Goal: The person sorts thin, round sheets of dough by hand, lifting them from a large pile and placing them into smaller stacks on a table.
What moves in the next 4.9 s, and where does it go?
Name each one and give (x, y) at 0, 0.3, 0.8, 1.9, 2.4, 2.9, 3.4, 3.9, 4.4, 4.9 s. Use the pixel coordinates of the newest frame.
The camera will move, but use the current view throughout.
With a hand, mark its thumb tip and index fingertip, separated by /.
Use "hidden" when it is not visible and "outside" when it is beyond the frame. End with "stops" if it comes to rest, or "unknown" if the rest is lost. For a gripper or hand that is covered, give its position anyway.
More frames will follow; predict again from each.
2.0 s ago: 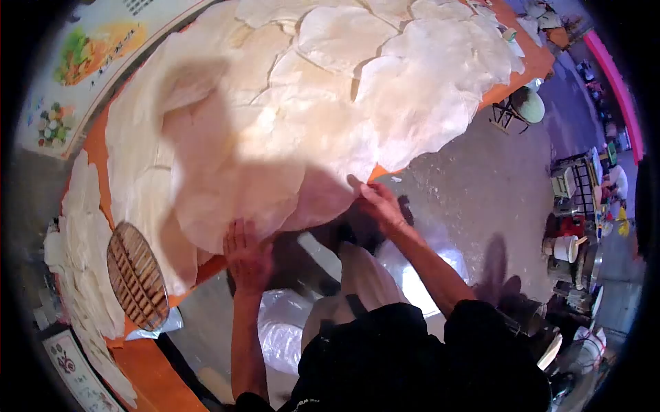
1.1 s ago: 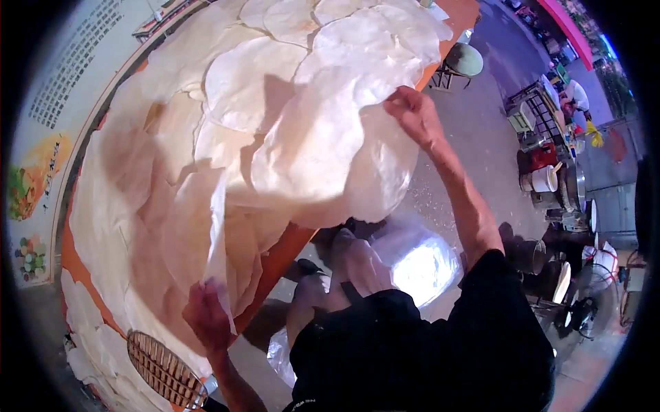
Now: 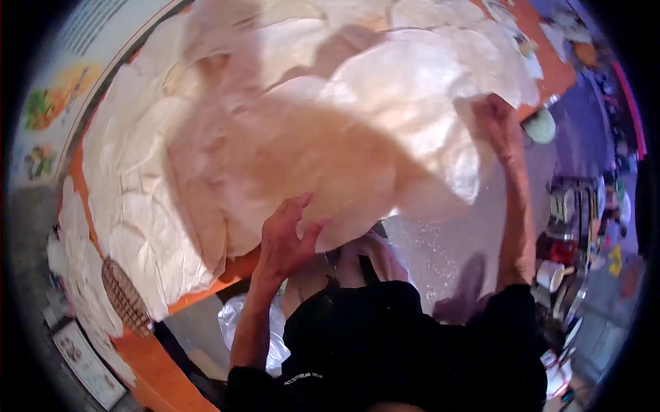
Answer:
round slatted bamboo tray: (126, 297) (126, 297) (126, 297) (207, 356) (252, 354) (240, 351) stops
thin round dough sheet: (412, 124) (451, 93) (370, 81) hidden hidden hidden hidden hidden hidden hidden
thin round dough sheet: hidden hidden (145, 260) (145, 260) (145, 260) (145, 260) (160, 276) (162, 240) (142, 247) hidden
left hand: (315, 219)/(310, 196) (269, 240)/(262, 224) (186, 280)/(173, 273) (227, 386)/(223, 380) (263, 370)/(263, 365) (172, 325)/(173, 322) (151, 315)/(151, 306) (192, 336)/(195, 321) (146, 307)/(140, 302) (114, 295)/(106, 292)
right hand: (472, 107)/(479, 114) (504, 65)/(508, 65) (381, 131)/(376, 119) (270, 232)/(265, 227) (259, 239)/(257, 234) (233, 240)/(236, 237) (167, 275)/(174, 271) (162, 236)/(160, 223) (164, 226)/(167, 215) (113, 235)/(120, 232)

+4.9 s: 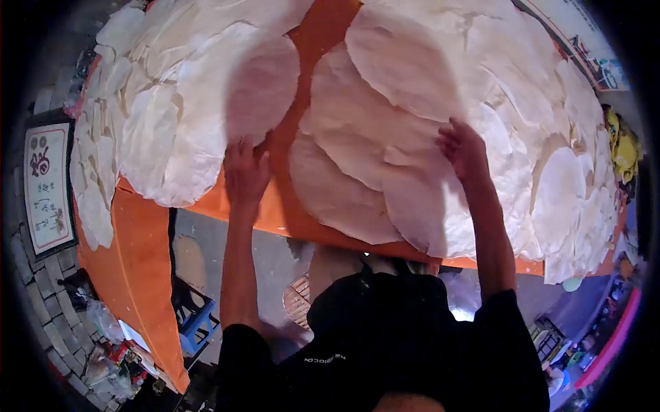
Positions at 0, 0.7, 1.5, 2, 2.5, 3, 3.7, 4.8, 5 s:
thin round dough sheet: (258, 91) (258, 140) (193, 140) (203, 177) hidden hidden hidden hidden hidden
thin round dough sheet: hidden hidden (198, 56) (203, 118) (190, 115) (149, 43) hidden hidden hidden
thin round dough sheet: hidden hidden hidden hidden hidden (182, 143) (113, 82) (132, 98) (132, 98)
thin round dough sheet: hidden hidden hidden hidden hidden hidden hidden outside (305, 33)
thin round dough sheet: hidden hidden hidden hidden hidden hidden hidden (161, 5) outside
left hand: (263, 154)/(251, 137) (256, 185)/(250, 178) (220, 193)/(216, 183) (149, 179)/(150, 170) (153, 173)/(142, 162) (146, 162)/(144, 153) (126, 116)/(128, 103) (136, 131)/(131, 121) (125, 127)/(124, 123)
right hand: (453, 120)/(448, 122) (330, 128)/(330, 128) outside (245, 112)/(258, 107) (223, 88)/(231, 88) (159, 71)/(158, 56) (236, 85)/(250, 79) unknown

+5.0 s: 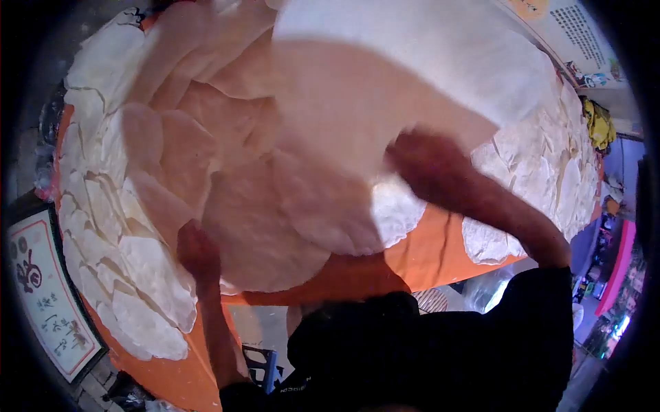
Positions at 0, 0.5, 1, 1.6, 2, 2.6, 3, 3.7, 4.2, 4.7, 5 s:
thin round dough sheet: (402, 82) (364, 142) (364, 142) (364, 142) hidden hidden hidden hidden hidden hidden hidden
thin round dough sheet: (362, 19) (368, 15) (388, 28) (545, 142) (436, 144) (395, 194) (395, 194) hidden hidden hidden hidden
thin round dough sheet: (180, 170) (201, 153) (230, 178) (280, 189) (280, 189) (261, 195) (324, 126) (347, 160) (347, 160) hidden hidden
thin round dough sheet: hidden hidden hidden hidden hidden hidden hidden (235, 235) (208, 274) (427, 147) (406, 198)
thin round dough sheet: hidden hidden hidden hidden hidden hidden hidden (172, 271) (125, 252) (147, 290) (242, 203)
left hand: (202, 227)/(194, 221) (225, 229)/(224, 220) (256, 245)/(256, 239) (378, 133)/(390, 120) (342, 59)/(338, 28) (208, 245)/(185, 230) (207, 253)/(188, 241) (212, 274)/(195, 261) (137, 308)/(134, 301) (80, 307)/(62, 282) (165, 268)/(159, 250)
right hand: (409, 173)/(403, 159) (322, 19)/(331, 17) outside (599, 108)/(590, 96) (562, 144)/(549, 138) (312, 147)/(321, 122) (431, 71)/(430, 34) (290, 253)/(292, 256) (247, 285)/(250, 277) (481, 142)/(473, 125) (353, 261)/(350, 251)

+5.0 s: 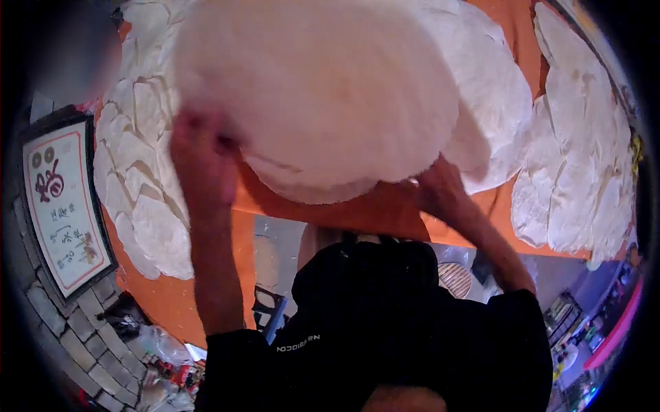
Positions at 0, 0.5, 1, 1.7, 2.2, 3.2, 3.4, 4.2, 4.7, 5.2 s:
thin round dough sheet: (315, 88) (366, 81) hidden hidden hidden hidden hidden hidden hidden hidden
thin round dough sheet: (315, 187) (296, 156) (248, 89) (357, 59) (366, 85) (450, 121) (447, 121) (388, 79) (388, 79) hidden
thin round dough sheet: hidden hidden hidden hidden (306, 133) (305, 100) (244, 61) (192, 51) (182, 46) (153, 6)
thin round dough sheet: hidden hidden hidden hidden hidden hidden hidden outside outside (441, 74)
left hand: (220, 111)/(219, 95) (247, 143)/(241, 138) (186, 102)/(205, 100) (280, 92)/(315, 94) (297, 103)/(322, 101) (217, 104)/(230, 94) (183, 67)/(190, 51) (226, 92)/(211, 71) (191, 79)/(186, 66) (101, 25)/(104, 17)
right hand: (411, 181)/(410, 170) (352, 201)/(348, 190) (400, 22)/(413, 14) (304, 117)/(307, 117) (333, 134)/(335, 143) (536, 144)/(527, 132) (507, 176)/(511, 174) outside unknown

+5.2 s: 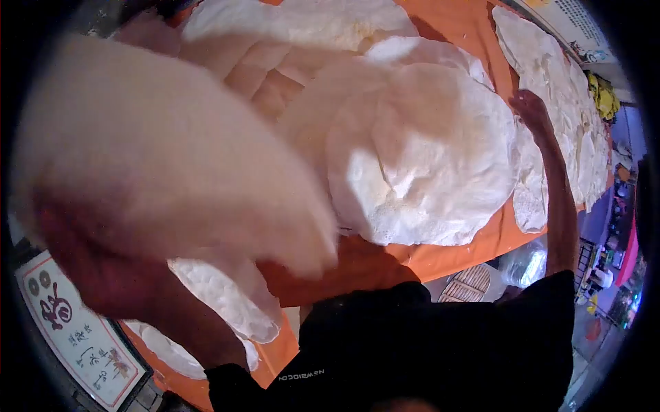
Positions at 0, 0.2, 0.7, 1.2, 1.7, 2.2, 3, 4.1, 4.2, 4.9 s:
thin round dough sheet: (175, 154) (318, 152) (360, 159) (360, 159) (360, 159) hidden hidden hidden hidden hidden
thin round dough sheet: hidden hidden (236, 37) (236, 37) (228, 32) (298, 58) (394, 100) hidden hidden hidden
thin round dough sheet: hidden hidden hidden hidden hidden hidden (240, 119) (212, 152) (288, 134) (445, 130)
left hand: (85, 194)/(76, 166) (203, 206)/(202, 195) (243, 108)/(233, 83) (256, 86)/(247, 58) (214, 78)/(216, 68) (293, 146)/(291, 119) (264, 178)/(244, 151) (222, 214)/(202, 185) (252, 234)/(226, 199) (199, 171)/(199, 165)
right hand: (511, 93)/(510, 92) (476, 56)/(476, 56) (397, 21)/(407, 15) (396, 18)/(404, 9) (471, 23)/(481, 1) (452, 100)/(406, 105) (488, 125)/(481, 100) (191, 103)/(204, 103) (275, 48)/(281, 41) (384, 219)/(382, 199)

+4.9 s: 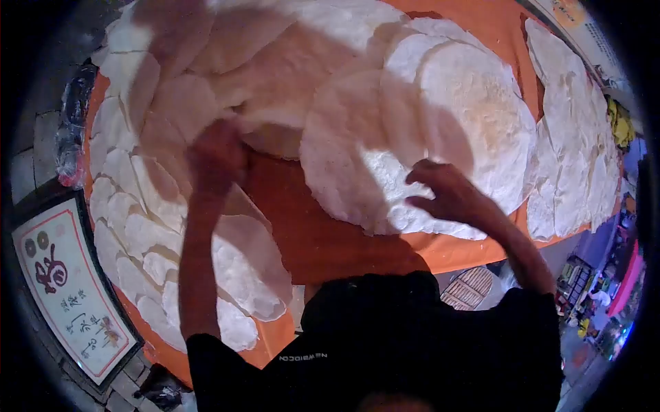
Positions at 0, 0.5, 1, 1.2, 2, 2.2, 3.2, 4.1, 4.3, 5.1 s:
thin round dough sheet: (284, 88) (345, 158) (378, 186) (419, 165) (447, 120) (447, 120) hidden hidden hidden hidden
thin round dough sheet: hidden hidden hidden hidden hidden (305, 84) (305, 84) outside outside (464, 158)
left hand: (230, 130)/(230, 124) (370, 254)/(387, 227) (403, 272)/(418, 244) (433, 290)/(453, 260) (329, 159)/(330, 138) (289, 54)/(284, 39) (339, 65)/(332, 52) outside outside (442, 205)/(440, 206)
right hand: (415, 200)/(414, 181) (445, 137)/(396, 145) (429, 189)/(430, 178) (488, 159)/(487, 154) (435, 192)/(456, 151) (431, 194)/(451, 151) (508, 207)/(519, 196) (503, 207)/(519, 199) (503, 207)/(519, 200) (520, 205)/(529, 198)

